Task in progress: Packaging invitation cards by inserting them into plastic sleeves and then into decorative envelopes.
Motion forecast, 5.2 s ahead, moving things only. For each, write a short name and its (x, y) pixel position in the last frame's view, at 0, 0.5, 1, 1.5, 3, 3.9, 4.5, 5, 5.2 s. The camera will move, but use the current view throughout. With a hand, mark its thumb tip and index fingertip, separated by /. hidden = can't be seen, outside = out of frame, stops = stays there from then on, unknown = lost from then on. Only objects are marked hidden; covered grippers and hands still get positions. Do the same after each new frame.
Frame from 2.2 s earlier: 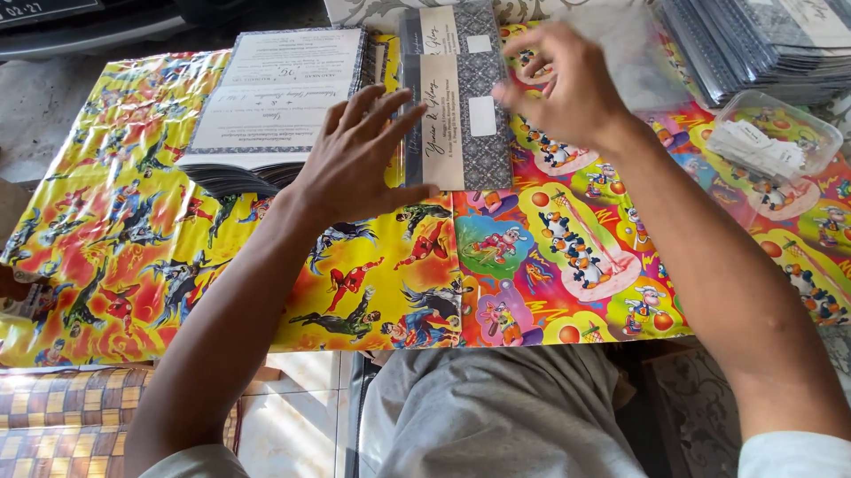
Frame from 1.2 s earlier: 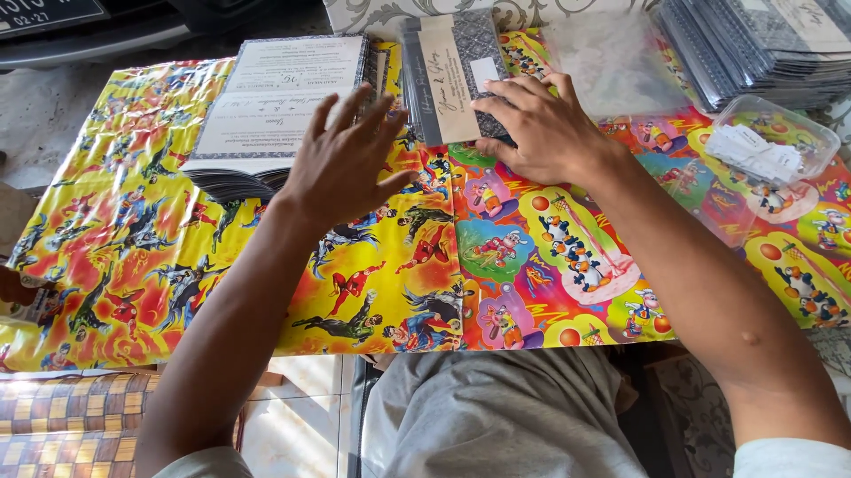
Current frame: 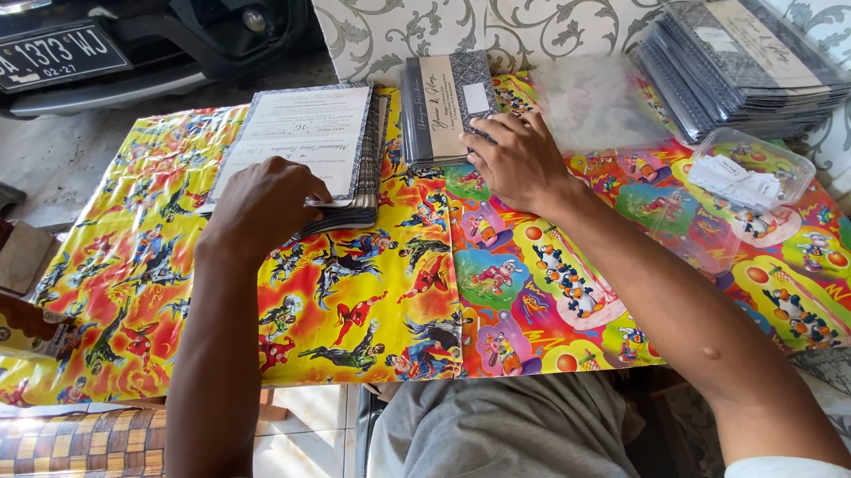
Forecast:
navy and cream invitation card with printed text: (300, 141) (302, 146) (362, 145) (386, 199) (404, 123) (430, 102) (463, 155) (458, 178) (450, 184)
left hand: (316, 214)/(328, 198) (337, 207)/(342, 194) (417, 205)/(414, 186) (367, 152)/(351, 94) (330, 125)/(309, 124) (345, 137)/(370, 122) (392, 170)/(378, 144) (408, 204)/(388, 161) (408, 205)/(392, 159)
right hand: (472, 152)/(465, 141) (456, 164)/(450, 142) (430, 200)/(412, 159) (468, 172)/(465, 96) (535, 106)/(538, 64) (523, 135)/(515, 108) (525, 155)/(532, 70) (504, 156)/(520, 138) (449, 220)/(472, 211)

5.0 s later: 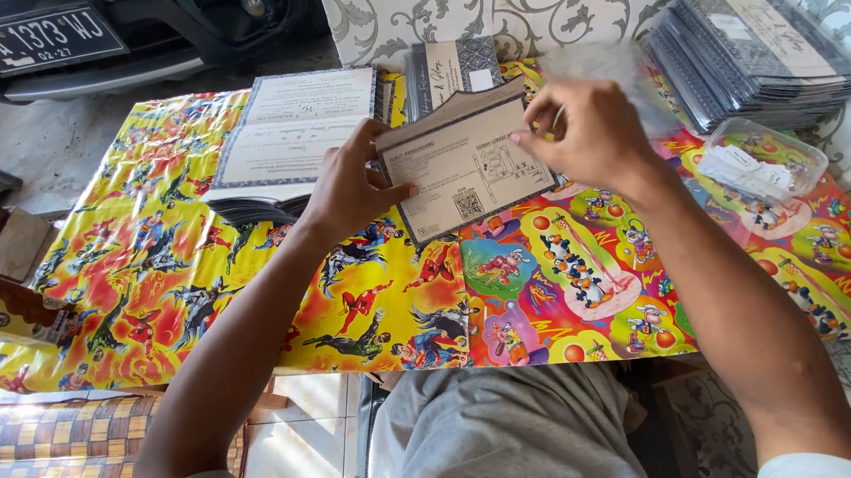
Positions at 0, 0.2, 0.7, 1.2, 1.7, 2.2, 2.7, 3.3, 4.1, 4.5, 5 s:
left hand: (414, 192)/(394, 148) (414, 193)/(398, 146) (412, 206)/(403, 160) (412, 208)/(407, 162) (413, 208)/(409, 161) (407, 204)/(414, 153) (411, 206)/(417, 158) stops
right hand: (512, 144)/(529, 125) (456, 209)/(480, 200) (432, 249)/(468, 228) (417, 251)/(468, 227) (420, 251)/(469, 227) (421, 251)/(469, 227) (430, 252)/(470, 231) (471, 231)/(503, 217) (550, 186)/(573, 178) (552, 181)/(575, 173) (431, 253)/(477, 236)

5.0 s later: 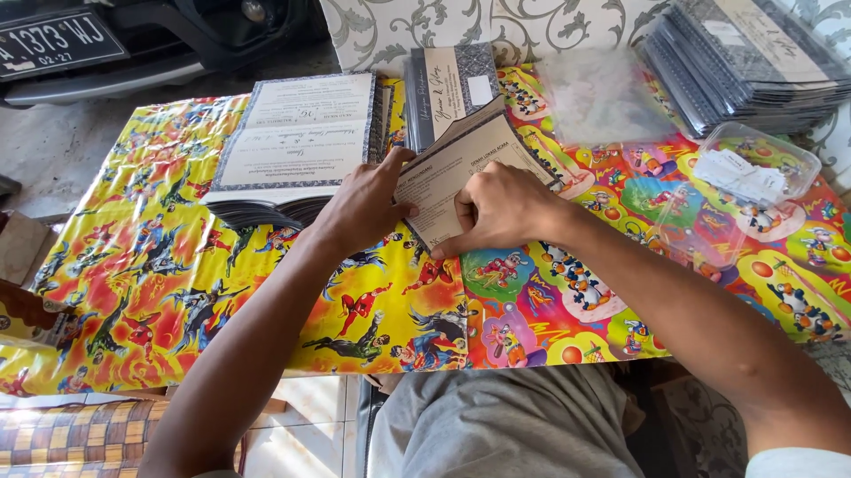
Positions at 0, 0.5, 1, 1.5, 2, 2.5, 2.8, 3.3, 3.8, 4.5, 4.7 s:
navy and cream invitation card with printed text: (471, 177) (471, 178) (470, 178) (471, 178) (474, 177) (477, 184) (488, 199) (503, 217) (513, 225) stops
left hand: (410, 208)/(419, 162) (414, 211)/(419, 163) (412, 210)/(419, 163) (411, 211)/(419, 162) (410, 209)/(419, 160) (411, 214)/(436, 154) (414, 215)/(448, 163) (428, 213)/(463, 169) (430, 201)/(443, 189) (428, 219)/(430, 213) (425, 219)/(426, 213)
right hand: (431, 255)/(476, 238) (430, 254)/(477, 240) (458, 239)/(493, 230) (516, 207)/(546, 196) (550, 189)/(581, 181) (561, 144)/(594, 145) (523, 126)/(535, 120) (487, 163)/(500, 160) (493, 171)/(504, 167) (465, 206)/(455, 207) (466, 206)/(448, 214)

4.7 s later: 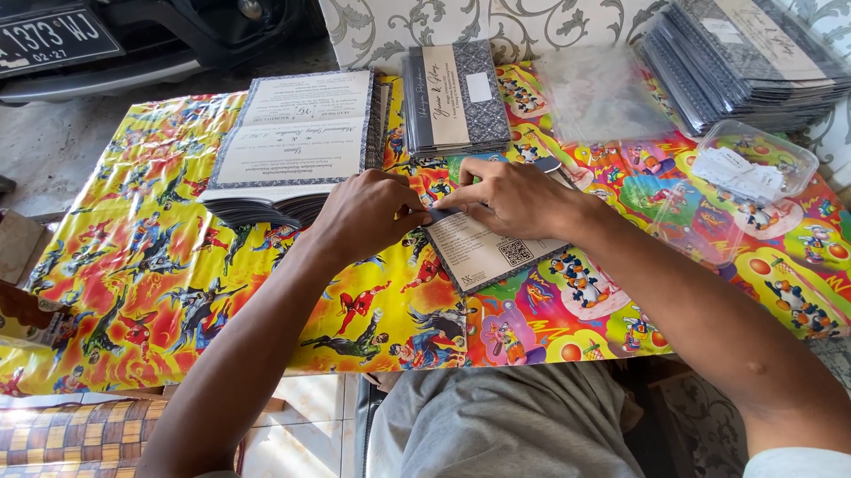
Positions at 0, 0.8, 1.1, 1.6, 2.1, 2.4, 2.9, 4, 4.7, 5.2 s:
left hand: (424, 216)/(425, 210) (425, 215)/(425, 211) (424, 214)/(420, 215) (428, 213)/(409, 217) (426, 215)/(418, 216) (424, 217)/(420, 215) (426, 218)/(421, 217) (423, 215)/(415, 220) (422, 215)/(410, 223) (423, 212)/(406, 225)
right hand: (465, 203)/(447, 211) (461, 199)/(441, 210) (478, 197)/(461, 208) (575, 166)/(546, 172) (499, 177)/(491, 171) (441, 212)/(436, 212) (440, 214)/(440, 213) (442, 211)/(440, 214) (444, 211)/(434, 214) (467, 201)/(465, 205)

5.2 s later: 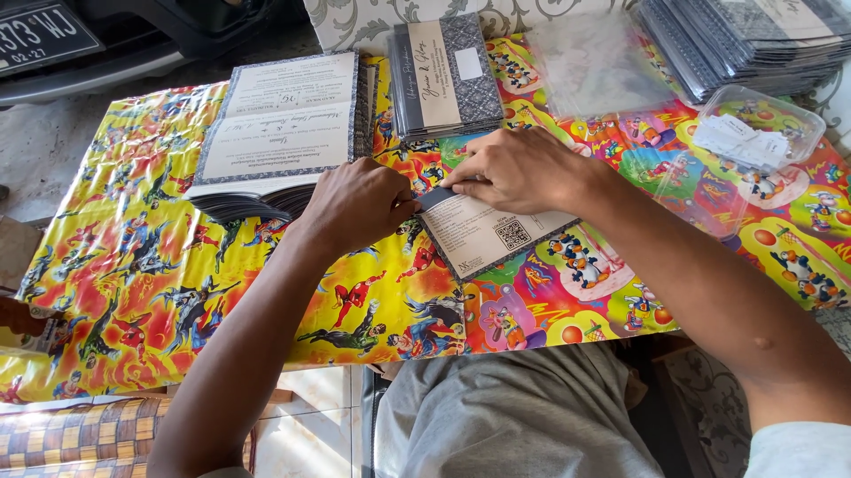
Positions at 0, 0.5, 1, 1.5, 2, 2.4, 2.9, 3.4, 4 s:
navy and cream invitation card with printed text: (509, 210) (511, 209) (514, 216) (508, 219) (479, 119) (479, 129) (479, 172) (483, 181) (494, 186)
left hand: (413, 199)/(397, 212) (416, 198)/(391, 208) (437, 200)/(418, 188) (433, 205)/(417, 194) (421, 156)/(402, 166) (464, 204)/(450, 214) (474, 247)/(465, 208) (438, 243)/(463, 200) (440, 234)/(448, 174)
right hand: (459, 184)/(457, 189) (542, 142)/(532, 141) (532, 175)/(545, 152) (512, 163)/(536, 147) (522, 94)/(543, 76) (533, 100)/(545, 85) (552, 159)/(548, 145) (460, 225)/(501, 204) (440, 255)/(491, 216)

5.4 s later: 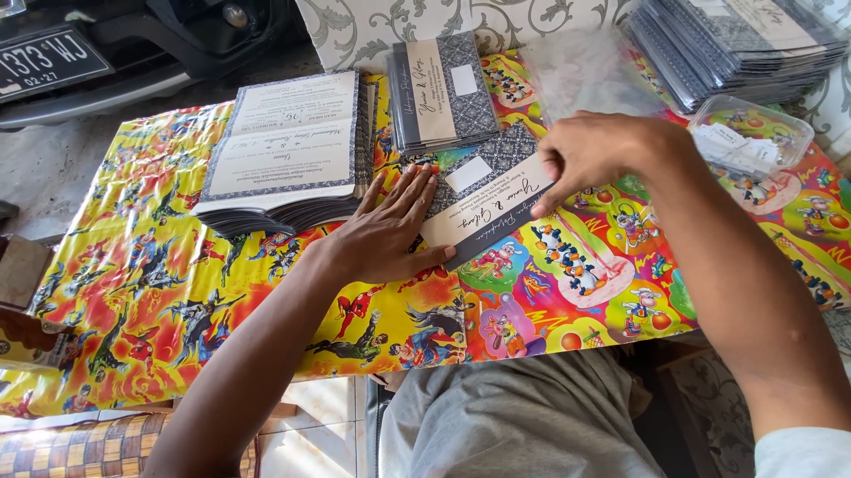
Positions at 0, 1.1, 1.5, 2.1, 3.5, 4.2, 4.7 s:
navy and cream invitation card with printed text: (489, 195) (486, 208) (490, 204) (491, 210) stops
left hand: (455, 256)/(437, 182) (455, 268)/(416, 199) (451, 247)/(404, 199) (449, 249)/(410, 202) (450, 254)/(409, 208) (456, 252)/(411, 206) (454, 257)/(407, 218)
right hand: (538, 214)/(570, 189) (465, 183)/(461, 176) (447, 204)/(447, 189) (439, 206)/(440, 190) (450, 213)/(427, 198) (450, 212)/(428, 196) (467, 189)/(450, 190)

